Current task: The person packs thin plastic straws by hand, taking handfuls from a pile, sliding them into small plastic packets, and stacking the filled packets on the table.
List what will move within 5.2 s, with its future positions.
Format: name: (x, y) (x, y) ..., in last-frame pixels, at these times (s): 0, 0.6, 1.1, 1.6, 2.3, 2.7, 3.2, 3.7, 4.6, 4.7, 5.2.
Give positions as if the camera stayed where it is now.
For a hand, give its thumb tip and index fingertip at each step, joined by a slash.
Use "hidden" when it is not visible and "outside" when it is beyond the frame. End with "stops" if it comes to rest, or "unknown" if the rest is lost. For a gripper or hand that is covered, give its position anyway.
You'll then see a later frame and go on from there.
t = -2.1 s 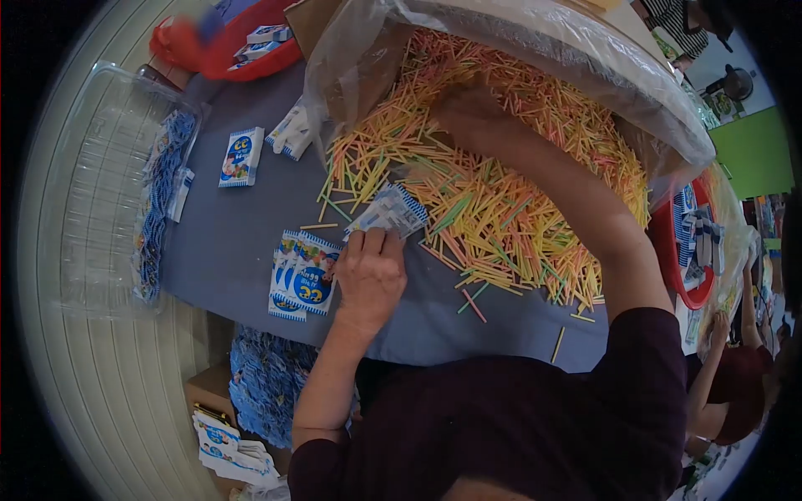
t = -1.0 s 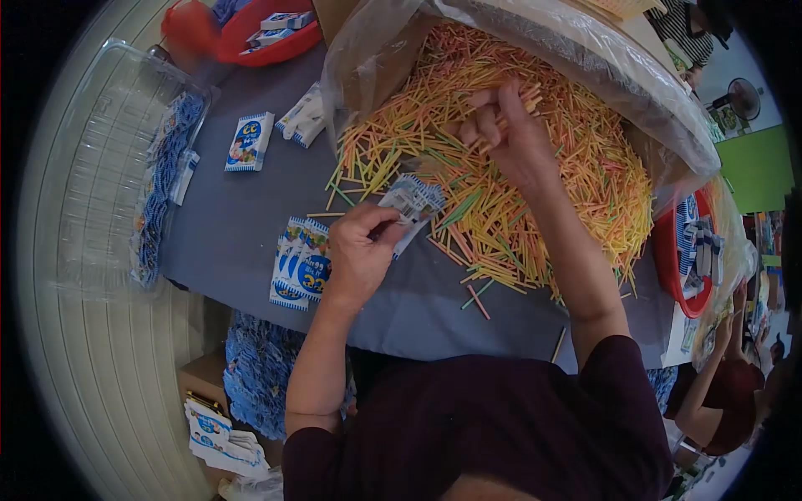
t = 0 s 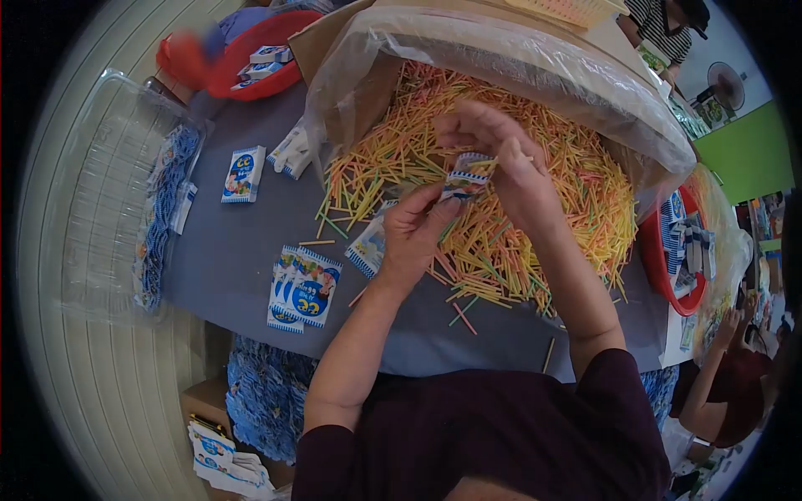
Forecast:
blue and white plastic packet: (465, 179) (312, 281) (310, 291) stops
blue and white plastic packet: (372, 244) (372, 244) (382, 229) (391, 231) (387, 228) (436, 209) (447, 197) (436, 201) (445, 174) (437, 176) (337, 313)
bunch of thin colored straws: hidden hidden hidden hidden (477, 130) (502, 146) (489, 159) (469, 171) hidden hidden hidden
left hand: (461, 209)/(460, 186) (318, 304)/(311, 283) (393, 265)/(389, 248) (398, 259)/(398, 250) (380, 251)/(378, 243) (434, 231)/(424, 220) (453, 214)/(446, 204) (443, 217)/(438, 207) (442, 194)/(443, 182) (438, 197)/(439, 185) (327, 303)/(321, 280)
right hand: (534, 131)/(456, 117) (453, 173)/(438, 130) (450, 183)/(432, 154) (457, 183)/(453, 171) (442, 127)/(447, 127) (512, 107)/(459, 118) (475, 132)/(428, 168) (439, 165)/(408, 182) (477, 123)/(437, 105) (459, 139)/(429, 120) (467, 133)/(457, 108)

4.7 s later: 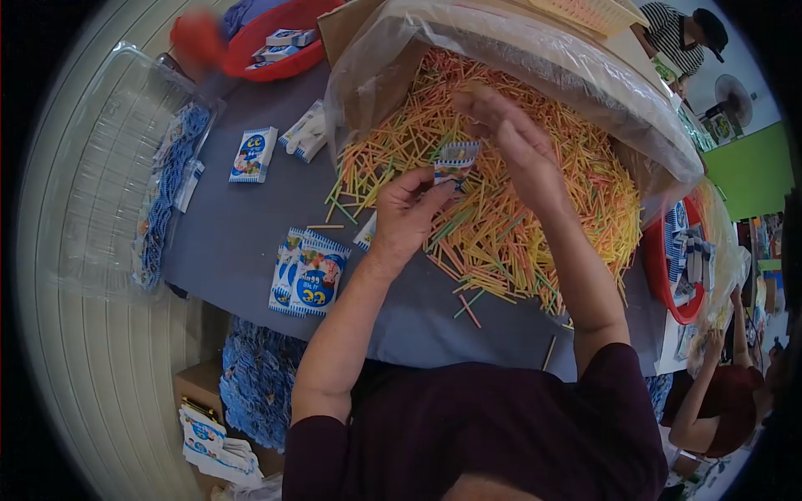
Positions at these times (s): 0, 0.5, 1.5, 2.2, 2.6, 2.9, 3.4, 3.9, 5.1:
blue and white plastic packet: (454, 167) (343, 298) (336, 300) (336, 300) (336, 300) (336, 300) (336, 300) (336, 300) hidden
blue and white plastic packet: (368, 232) (368, 232) (388, 219) (372, 226) (374, 225) (402, 218) (428, 206) (432, 199) (327, 290)
bunch of thin colored straws: hidden hidden hidden hidden hidden (468, 136) (510, 142) (461, 170) hidden
left hand: (454, 187)/(456, 176) (335, 287)/(330, 264) (408, 249)/(406, 239) (421, 233)/(413, 229) (400, 251)/(399, 245) (395, 242)/(395, 242) (414, 220)/(414, 210) (434, 208)/(433, 195) (402, 253)/(402, 241)
right hand: (482, 131)/(453, 109) (483, 128)/(474, 102) (477, 149)/(479, 126) (504, 77)/(499, 54) (509, 86)/(526, 73) (444, 143)/(450, 127) (496, 112)/(459, 119) (427, 176)/(399, 171) (463, 154)/(465, 136)

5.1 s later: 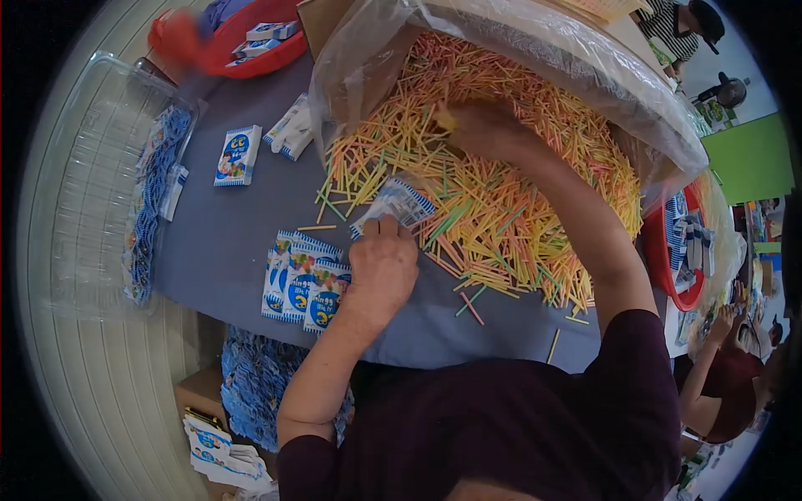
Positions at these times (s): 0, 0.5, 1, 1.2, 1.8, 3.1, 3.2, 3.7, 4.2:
blue and white plastic packet: (395, 208) (406, 208) (403, 204) (414, 212) (423, 199) (436, 178) (435, 171) (430, 191) (410, 263)
bunch of thin colored straws: (446, 120) (488, 64) (479, 92) (479, 106) (501, 157) (461, 150) hidden hidden hidden
left hand: (399, 252)/(398, 240) (401, 250)/(407, 235) (400, 234)/(399, 232) (406, 235)/(403, 232) (423, 222)/(416, 209) (434, 184)/(438, 166) (431, 186)/(435, 170) (428, 199)/(433, 185) (384, 267)/(395, 251)
right hand: (458, 144)/(459, 125) (464, 73)/(459, 61) (446, 81)/(440, 101) (452, 106)/(454, 120) (487, 125)/(423, 160) (408, 159)/(389, 135) (432, 123)/(407, 100) (425, 170)/(418, 164) (471, 218)/(463, 212)

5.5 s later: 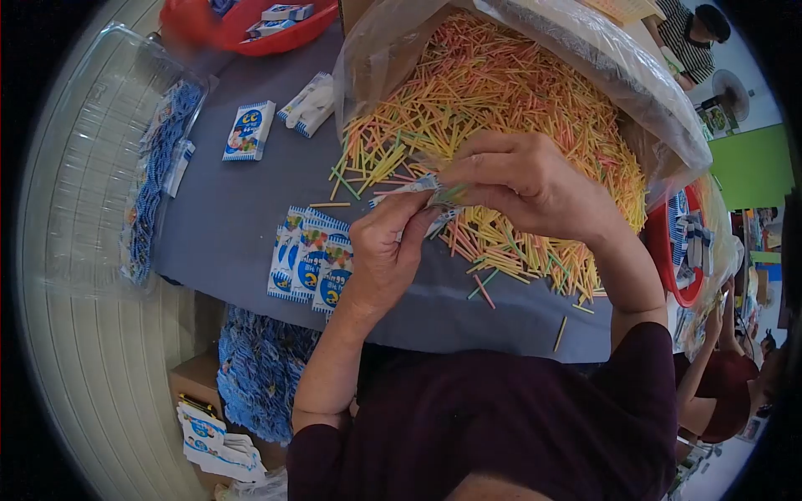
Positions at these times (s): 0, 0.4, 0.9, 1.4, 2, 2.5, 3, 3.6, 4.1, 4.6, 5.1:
blue and white plastic packet: (420, 197) (412, 218) (324, 262) (331, 274) (325, 271) stops
blue and white plastic packet: (445, 214) (445, 214) (445, 214) (445, 214) (424, 204) (441, 199) (417, 193) (426, 192) (416, 198) (429, 191) (426, 197)
bunch of thin colored straws: hidden hidden hidden hidden (522, 59) (515, 76) (506, 96) (515, 108) (500, 104) (510, 151) (510, 172)
left hand: (431, 211)/(433, 193) (419, 229)/(422, 218) (339, 275)/(341, 267) (347, 288)/(318, 257) (422, 249)/(421, 224) (434, 224)/(429, 218) (410, 231)/(414, 217) (415, 223)/(418, 211) (408, 222)/(410, 214) (421, 213)/(423, 200) (412, 220)/(413, 216)
right hand: (473, 204)/(450, 181) (440, 226)/(411, 204) (462, 170)/(442, 151) (475, 95)/(461, 74) (506, 70)/(498, 56) (497, 145)/(482, 133) (509, 99)/(501, 81) (502, 99)/(489, 98) (463, 93)/(459, 101) (537, 102)/(471, 138) (509, 137)/(461, 168)

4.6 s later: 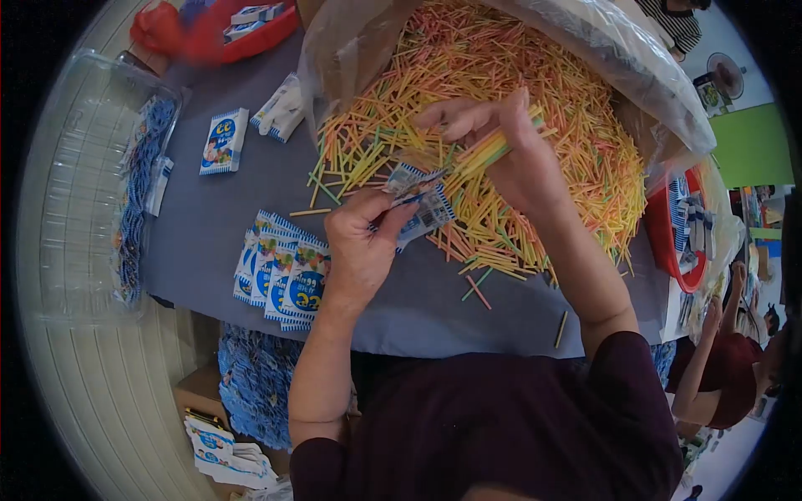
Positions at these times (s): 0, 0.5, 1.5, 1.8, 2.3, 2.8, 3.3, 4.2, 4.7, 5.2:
blue and white plastic packet: (411, 192) (408, 197) (408, 197) (408, 200) (428, 194) (455, 161) (321, 266) (316, 282) stops
bunch of thin colored straws: (495, 145) (498, 167) (486, 162) (476, 161) (493, 178) hidden hidden hidden hidden hidden
left hand: (404, 216)/(404, 203) (395, 224)/(397, 219) (394, 222)/(393, 212) (417, 215)/(406, 205) (433, 207)/(431, 193) (451, 186)/(454, 168) (327, 269)/(315, 250) (413, 227)/(415, 213) (406, 229)/(408, 216) (400, 228)/(402, 223)
right hand: (523, 87)/(449, 133) (494, 128)/(443, 165) (495, 118)/(437, 154) (492, 116)/(419, 151) (485, 169)/(419, 186) (481, 153)/(435, 85) (462, 89)/(441, 58) (444, 98)/(427, 86) (464, 69)/(442, 47) (455, 52)/(443, 34)

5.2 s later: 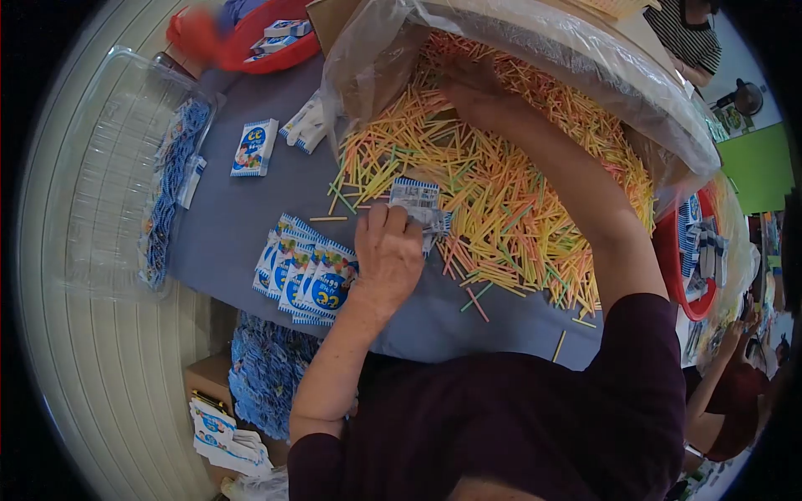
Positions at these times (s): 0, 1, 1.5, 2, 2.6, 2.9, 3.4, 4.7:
blue and white plastic packet: (421, 219) (423, 226) (424, 194) (423, 188) (425, 175) (461, 141) (430, 208) (318, 282)
bunch of thin colored straws: (469, 75) (478, 78) (497, 116) (506, 111) (442, 136) (482, 111) hidden hidden
left hand: (407, 239)/(408, 234) (417, 240)/(414, 237) (423, 216)/(415, 209) (425, 208)/(416, 200) (435, 182)/(429, 169) (468, 155)/(471, 140) (430, 216)/(436, 204) (435, 238)/(418, 230)
right hand: (469, 75)/(459, 57) (443, 78)/(447, 68) (470, 93)/(418, 109) (478, 90)/(424, 102) (412, 148)/(378, 152) (452, 96)/(411, 99) (507, 99)/(506, 72) (496, 67)/(479, 52)

